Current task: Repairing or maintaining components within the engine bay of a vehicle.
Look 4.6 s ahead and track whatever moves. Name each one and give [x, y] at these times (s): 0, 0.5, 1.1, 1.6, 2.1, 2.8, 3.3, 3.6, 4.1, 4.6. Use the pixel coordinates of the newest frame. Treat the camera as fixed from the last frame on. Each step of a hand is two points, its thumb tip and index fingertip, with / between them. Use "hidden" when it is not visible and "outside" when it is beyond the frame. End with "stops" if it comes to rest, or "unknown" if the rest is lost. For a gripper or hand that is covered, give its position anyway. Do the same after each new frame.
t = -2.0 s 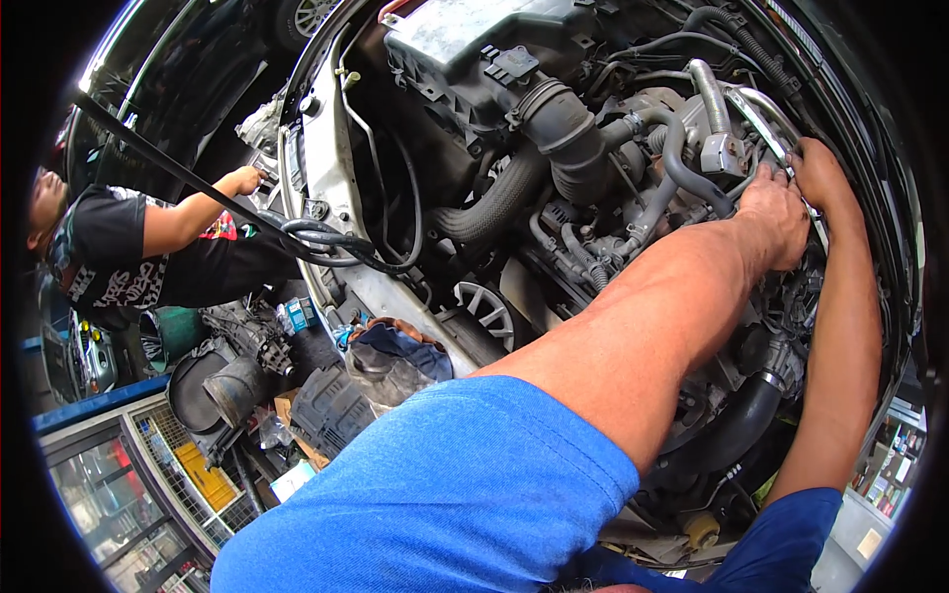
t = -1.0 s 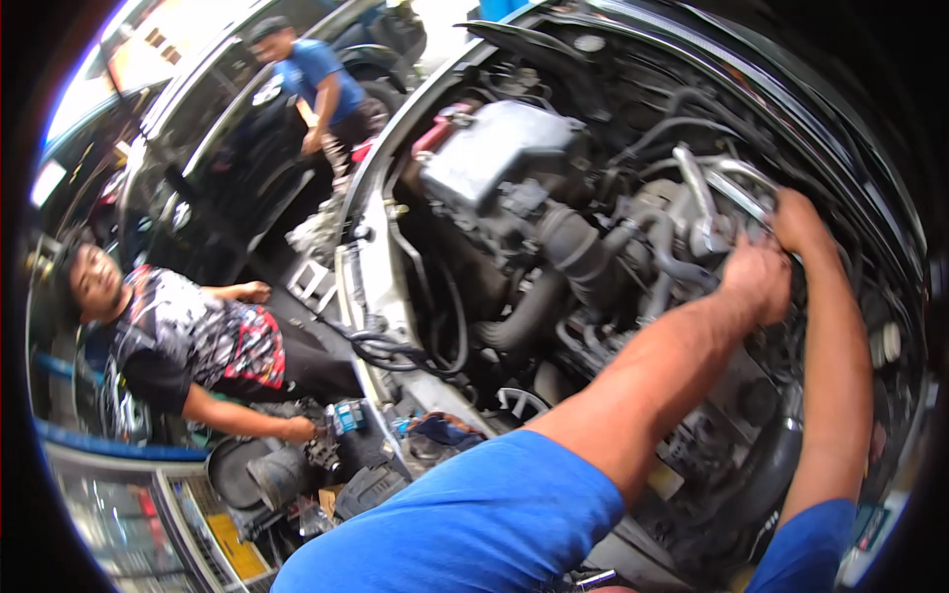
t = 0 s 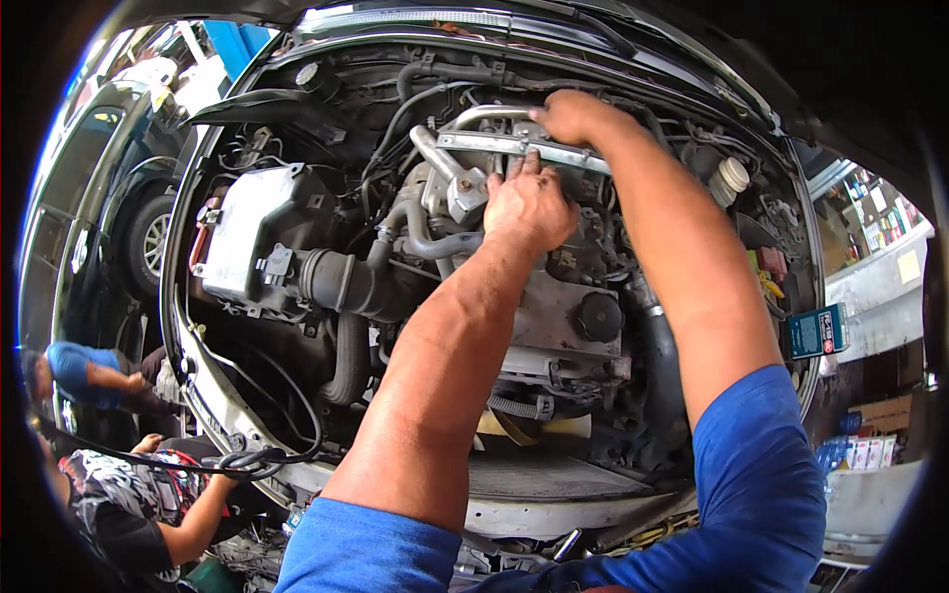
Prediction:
dirty beige and blue rag: [349, 518] [349, 518] [349, 518] [349, 518] [349, 518] [349, 518] [354, 499] [341, 476] [308, 492] [265, 508]
left hand: [563, 199]/[542, 167] [556, 199]/[532, 172] [545, 181]/[518, 154] [466, 114]/[442, 101] [494, 143]/[469, 107] [291, 488]/[282, 469] [376, 540]/[377, 523] [332, 494]/[331, 486] [281, 489]/[283, 473] [226, 512]/[226, 493]
right hand: [533, 121]/[551, 119] [570, 154]/[584, 145] [609, 161]/[627, 162] [752, 491]/[754, 487] [678, 553]/[687, 540] [617, 562]/[625, 546] [618, 566]/[629, 551] [623, 565]/[635, 550] [619, 540]/[641, 522] [624, 537]/[646, 520]

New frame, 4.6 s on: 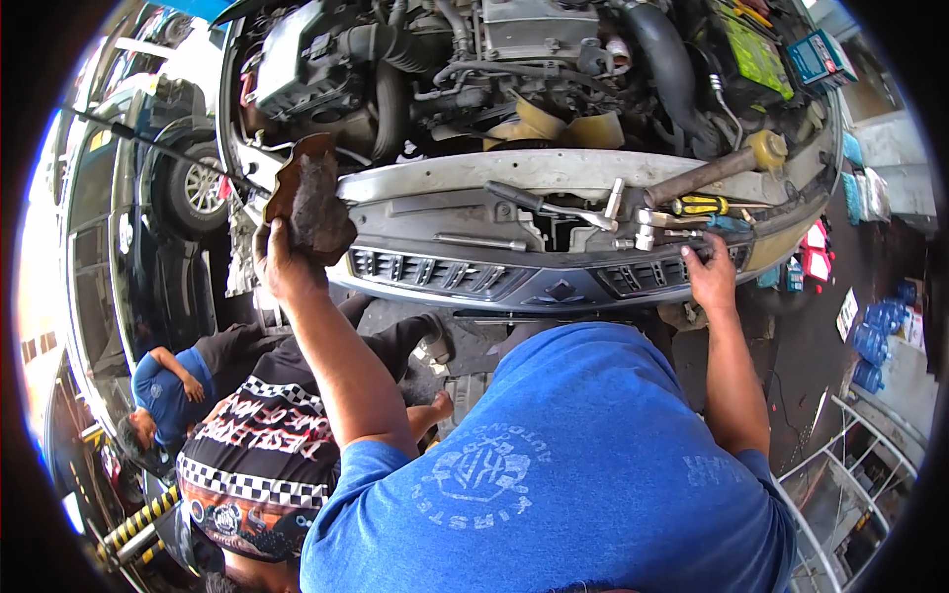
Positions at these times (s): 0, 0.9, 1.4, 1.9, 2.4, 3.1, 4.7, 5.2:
dirty beige and blue rag: [311, 200] [417, 206] stops
left hand: [274, 221]/[276, 209] [539, 222]/[535, 189] [555, 226]/[542, 192] [564, 173]/[537, 141] [559, 149]/[508, 121] [665, 187]/[639, 145] unknown
right hand: [687, 248]/[705, 233] [668, 252]/[690, 233] [673, 255]/[696, 234] [694, 360]/[714, 356] [669, 419]/[678, 422] [705, 369]/[710, 367] [701, 272]/[700, 271] [695, 268]/[698, 268]

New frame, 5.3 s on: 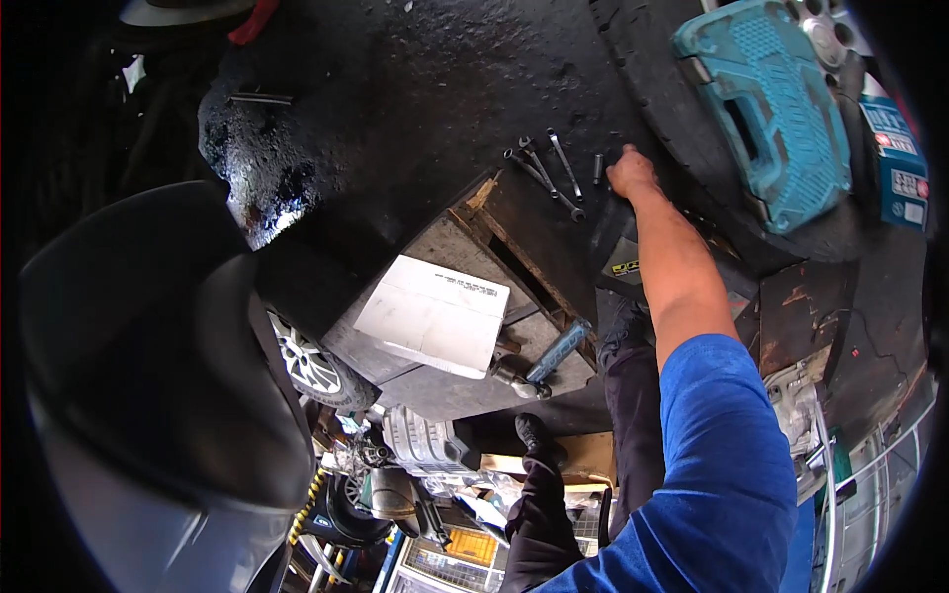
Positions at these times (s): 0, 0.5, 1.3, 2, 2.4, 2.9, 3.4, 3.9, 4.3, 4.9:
chrome deep socket: [598, 169] [589, 344] [524, 577] outside hidden hidden hidden hidden hidden hidden
right hand: [613, 167]/[627, 156] [605, 359]/[603, 354] [521, 579]/[515, 570] outside unknown

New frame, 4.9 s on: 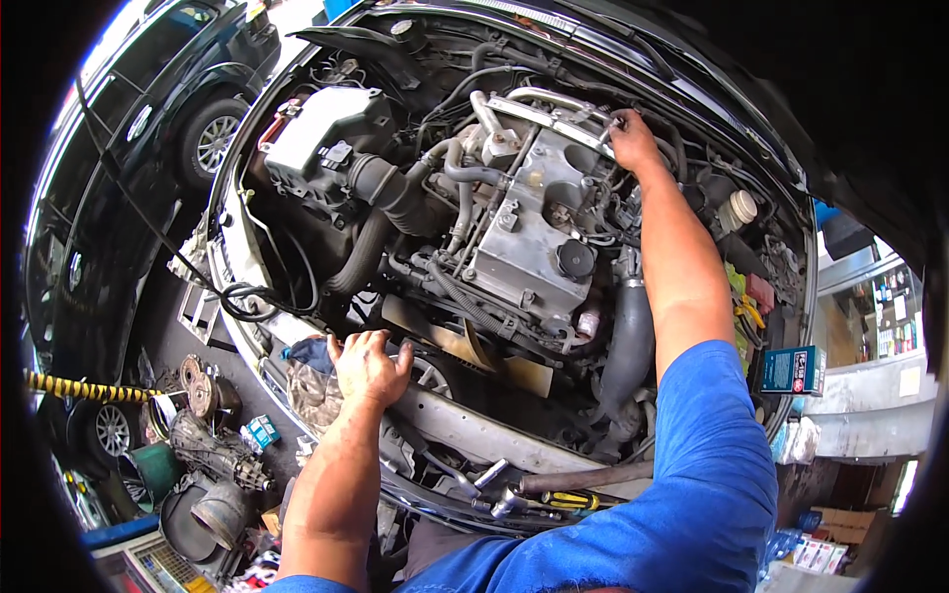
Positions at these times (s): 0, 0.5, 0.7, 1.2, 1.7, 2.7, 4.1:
right hand: [616, 124]/[621, 113] [614, 130]/[621, 105] [600, 127]/[612, 100] [612, 129]/[627, 102] [618, 126]/[627, 105] [593, 125]/[603, 105] [601, 131]/[616, 109]

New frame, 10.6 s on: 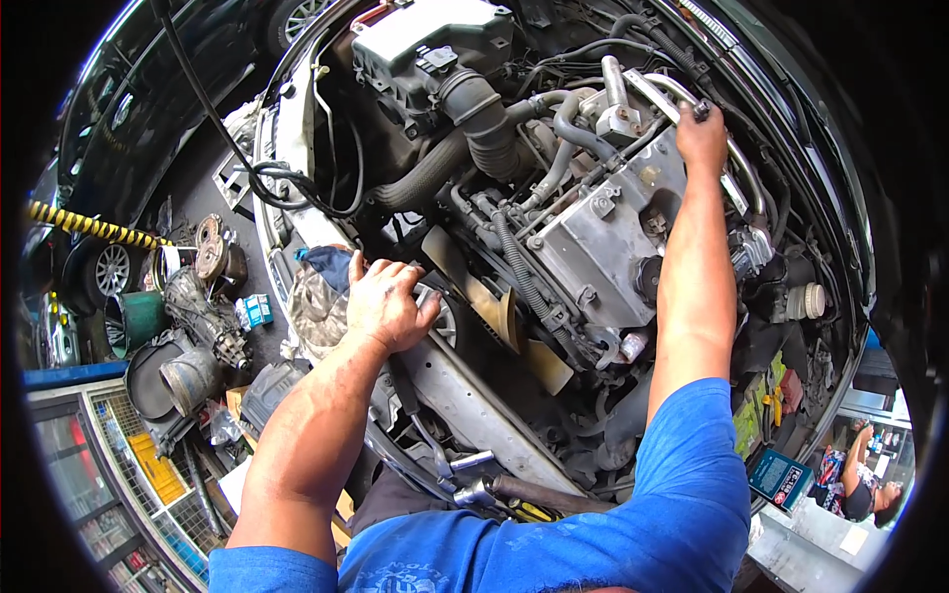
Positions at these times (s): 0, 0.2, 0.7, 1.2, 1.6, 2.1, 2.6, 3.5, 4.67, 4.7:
chrome deep socket: [701, 110] [692, 111] [697, 115] [703, 100] [705, 106] [662, 291] [532, 524] [471, 520] [519, 533] [517, 532]
ratchet wrench with dark handle: [420, 427] [420, 427] [420, 427] [420, 427] [420, 427] [420, 427] [420, 427] [415, 505] [426, 498] [427, 501]
chrome deep socket: [472, 461] [472, 461] [472, 461] [472, 461] [472, 461] [472, 461] [472, 461] [451, 515] hidden hidden
left hand: [433, 297]/[417, 274] [431, 299]/[416, 276] [430, 301]/[415, 278] [430, 289]/[414, 266] [433, 295]/[417, 271] [440, 294]/[422, 270] [450, 346]/[445, 301] [405, 522]/[425, 512] [427, 528]/[452, 517] [428, 535]/[455, 524]
right hand: [675, 102]/[696, 110] [671, 103]/[694, 114] [674, 107]/[697, 112] [677, 93]/[704, 100] [680, 97]/[707, 104] [734, 137]/[735, 128] [515, 518]/[521, 507] [464, 513]/[456, 508] [533, 538]/[540, 526] [529, 536]/[537, 525]

